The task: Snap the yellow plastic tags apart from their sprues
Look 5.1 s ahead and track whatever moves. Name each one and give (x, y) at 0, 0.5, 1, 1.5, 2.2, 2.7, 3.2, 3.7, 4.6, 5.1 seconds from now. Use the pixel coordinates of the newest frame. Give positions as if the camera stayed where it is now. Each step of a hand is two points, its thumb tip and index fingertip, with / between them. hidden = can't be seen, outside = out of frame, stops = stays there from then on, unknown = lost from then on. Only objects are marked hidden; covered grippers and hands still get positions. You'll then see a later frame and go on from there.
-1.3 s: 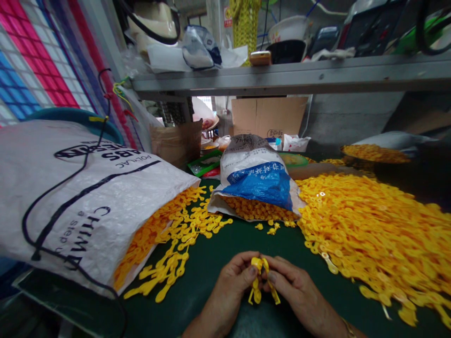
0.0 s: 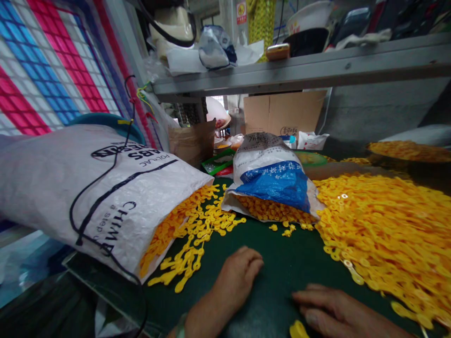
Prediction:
yellow plastic link tag: hidden (239, 233) (264, 248) (262, 252) (263, 258) (269, 266) (277, 276) stops
yellow plastic link tag: hidden hidden (326, 258) (321, 262) (323, 250) (307, 267) (300, 261) (297, 259) (298, 259) (300, 255)
small yellow plastic peg: (273, 227) (283, 247) (285, 257) (285, 257) (285, 257) (286, 256) (292, 258) (290, 257) stops
left hand: (261, 262)/(263, 265) (237, 234)/(239, 237) (265, 253)/(270, 250) (268, 251)/(266, 243) (265, 250)/(267, 238) (293, 267)/(291, 259) (291, 256)/(293, 252) (290, 257)/(289, 254) (284, 251)/(288, 253) (287, 252)/(290, 250)
right hand: (306, 311)/(291, 298) (294, 243)/(285, 237) (329, 256)/(319, 253) (334, 272)/(323, 275) (321, 244)/(315, 250) (310, 270)/(313, 276) (302, 262)/(294, 259) (299, 260)/(291, 254) (301, 263)/(291, 253) (302, 259)/(294, 249)

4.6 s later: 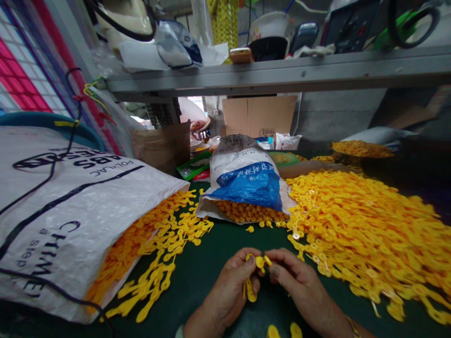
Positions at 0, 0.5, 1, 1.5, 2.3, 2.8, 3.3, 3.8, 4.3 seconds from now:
yellow plastic link tag: (249, 280) (250, 281) (251, 286) (250, 285) (250, 286) (249, 288) (247, 286) (247, 292) (247, 294)
yellow plastic link tag: (269, 262) (272, 258) (268, 260) (267, 259) (267, 262) (267, 263) (274, 273) stops
left hand: (257, 256)/(261, 257) (259, 257)/(263, 254) (264, 261)/(271, 260) (266, 268)/(261, 261) (265, 265)/(264, 261) (259, 258)/(262, 250) (257, 256)/(261, 253) (260, 260)/(264, 254) (260, 260)/(265, 254)

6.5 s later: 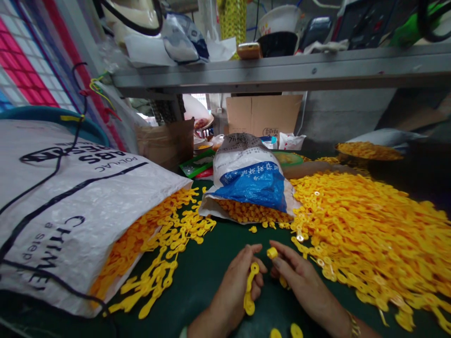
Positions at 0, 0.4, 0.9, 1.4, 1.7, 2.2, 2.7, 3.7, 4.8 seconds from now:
yellow plastic link tag: (251, 288) (250, 288) (262, 288) (270, 276) (268, 269) (273, 269) (272, 277) (298, 330) (298, 330)
yellow plastic link tag: (279, 270) (273, 283) (270, 280) (279, 270) (281, 274) (282, 273) (281, 281) (314, 331) (314, 331)
small yellow plastic peg: (272, 253) (266, 265) (267, 262) (275, 254) (277, 256) (278, 256) (276, 261) hidden hidden
small yellow plastic peg: (253, 229) (253, 229) (253, 229) (253, 229) (253, 229) (253, 229) (253, 229) (262, 243) (275, 263)
yellow plastic link tag: hidden hidden hidden hidden hidden hidden hidden (303, 257) (285, 242)
left hand: (251, 245)/(262, 247) (256, 255)/(255, 243) (261, 257)/(260, 243) (274, 270)/(272, 252) (272, 265)/(277, 250) (276, 266)/(283, 254) (276, 273)/(288, 267) (265, 246)/(264, 243) (282, 269)/(278, 261)
right hand: (274, 257)/(267, 245) (266, 271)/(260, 264) (265, 268)/(260, 261) (275, 257)/(272, 248) (278, 260)/(272, 249) (277, 260)/(272, 255) (275, 265)/(270, 259) (311, 258)/(302, 260) (297, 258)/(297, 264)

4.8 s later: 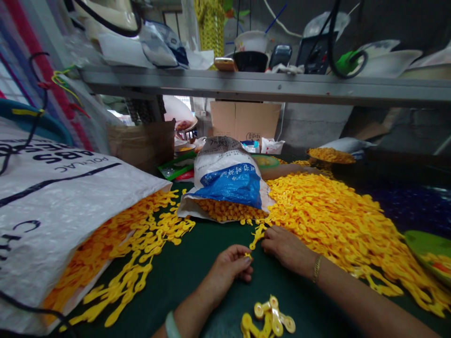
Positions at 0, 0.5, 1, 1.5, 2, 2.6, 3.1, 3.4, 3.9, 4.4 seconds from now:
small yellow plastic peg: (247, 255) (242, 250) (239, 247) (236, 246) (241, 251) (246, 253) (243, 249) (242, 251) (238, 251) (238, 247)
yellow plastic link tag: (258, 237) (249, 251) (254, 266) (256, 265) (254, 265) (256, 259) stops
left hand: (253, 259)/(251, 253) (245, 251)/(247, 248) (240, 248)/(241, 243) (238, 249)/(239, 242) (240, 251)/(243, 245) (247, 253)/(250, 253) (240, 250)/(244, 243) (246, 255)/(245, 249) (246, 257)/(239, 250) (241, 249)/(241, 243)
right hand: (267, 250)/(267, 255) (255, 250)/(243, 245) (251, 253)/(244, 255) (255, 255)/(251, 254) (252, 253)/(246, 249) (255, 248)/(251, 243) (252, 252)/(246, 247) (251, 253)/(246, 247) (250, 253)/(246, 250) (252, 252)/(247, 245)

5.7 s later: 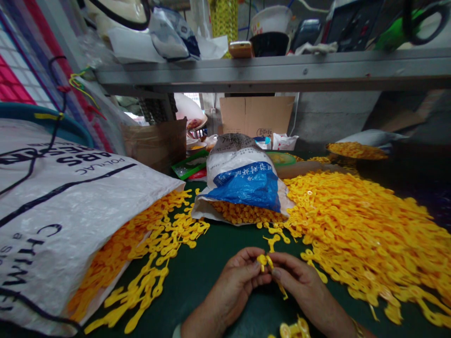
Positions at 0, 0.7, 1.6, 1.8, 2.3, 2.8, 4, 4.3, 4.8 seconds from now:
small yellow plastic peg: (262, 261) (265, 264) (273, 265) (270, 268) (269, 272) (267, 275) (277, 256) (268, 267) (267, 267)
yellow plastic link tag: (277, 278) (273, 281) (285, 283) (283, 287) (282, 290) (281, 294) (286, 277) (277, 286) (276, 288)
yellow plastic link tag with pin: hidden hidden hidden (199, 246) (212, 258) (217, 252) (261, 280) (269, 292) (260, 293)
left hand: (263, 262)/(264, 255) (264, 267)/(270, 261) (196, 255)/(202, 247) (201, 257)/(205, 244) (210, 271)/(217, 260) (216, 255)/(220, 254) (264, 268)/(256, 257) (268, 269)/(269, 260) (264, 268)/(259, 264)
right hand: (273, 267)/(264, 255) (269, 277)/(257, 263) (275, 266)/(270, 260) (273, 270)/(267, 264) (272, 272)/(265, 264) (270, 275)/(263, 268) (281, 260)/(271, 248) (273, 273)/(261, 261) (270, 273)/(261, 261)

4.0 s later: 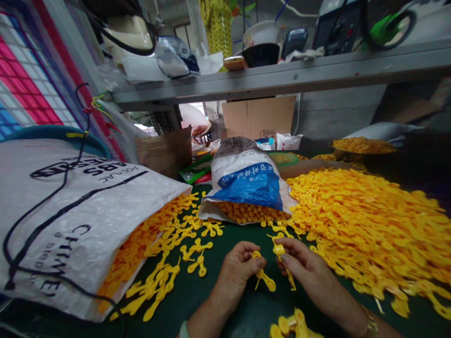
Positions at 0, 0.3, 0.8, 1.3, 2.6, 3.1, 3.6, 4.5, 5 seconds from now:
small yellow plastic peg: (278, 250) (270, 259) (269, 261) (271, 258) (274, 258) (272, 257) hidden hidden hidden
yellow plastic link tag: (287, 269) (278, 276) (278, 279) (279, 277) (280, 273) (279, 276) hidden hidden hidden
yellow plastic link tag with pin: (264, 272) (271, 283) (264, 284) (273, 279) (269, 273) (270, 276) hidden hidden hidden
yellow plastic link tag: (276, 238) (276, 238) (276, 238) (276, 238) (276, 238) (276, 238) (276, 238) (277, 271) (270, 254)
left hand: (266, 260)/(259, 251) (269, 262)/(271, 254) (266, 261)/(263, 258) (270, 268)/(266, 255) (273, 269)/(277, 250) (272, 267)/(281, 256) (215, 247)/(220, 237) (220, 240)/(225, 241) (274, 260)/(272, 262)
right hand: (281, 253)/(273, 243) (274, 265)/(263, 254) (272, 265)/(264, 255) (272, 264)/(267, 254) (279, 265)/(269, 255) (275, 263)/(266, 254) (271, 299)/(262, 302) (280, 267)/(274, 271) (280, 259)/(273, 250)

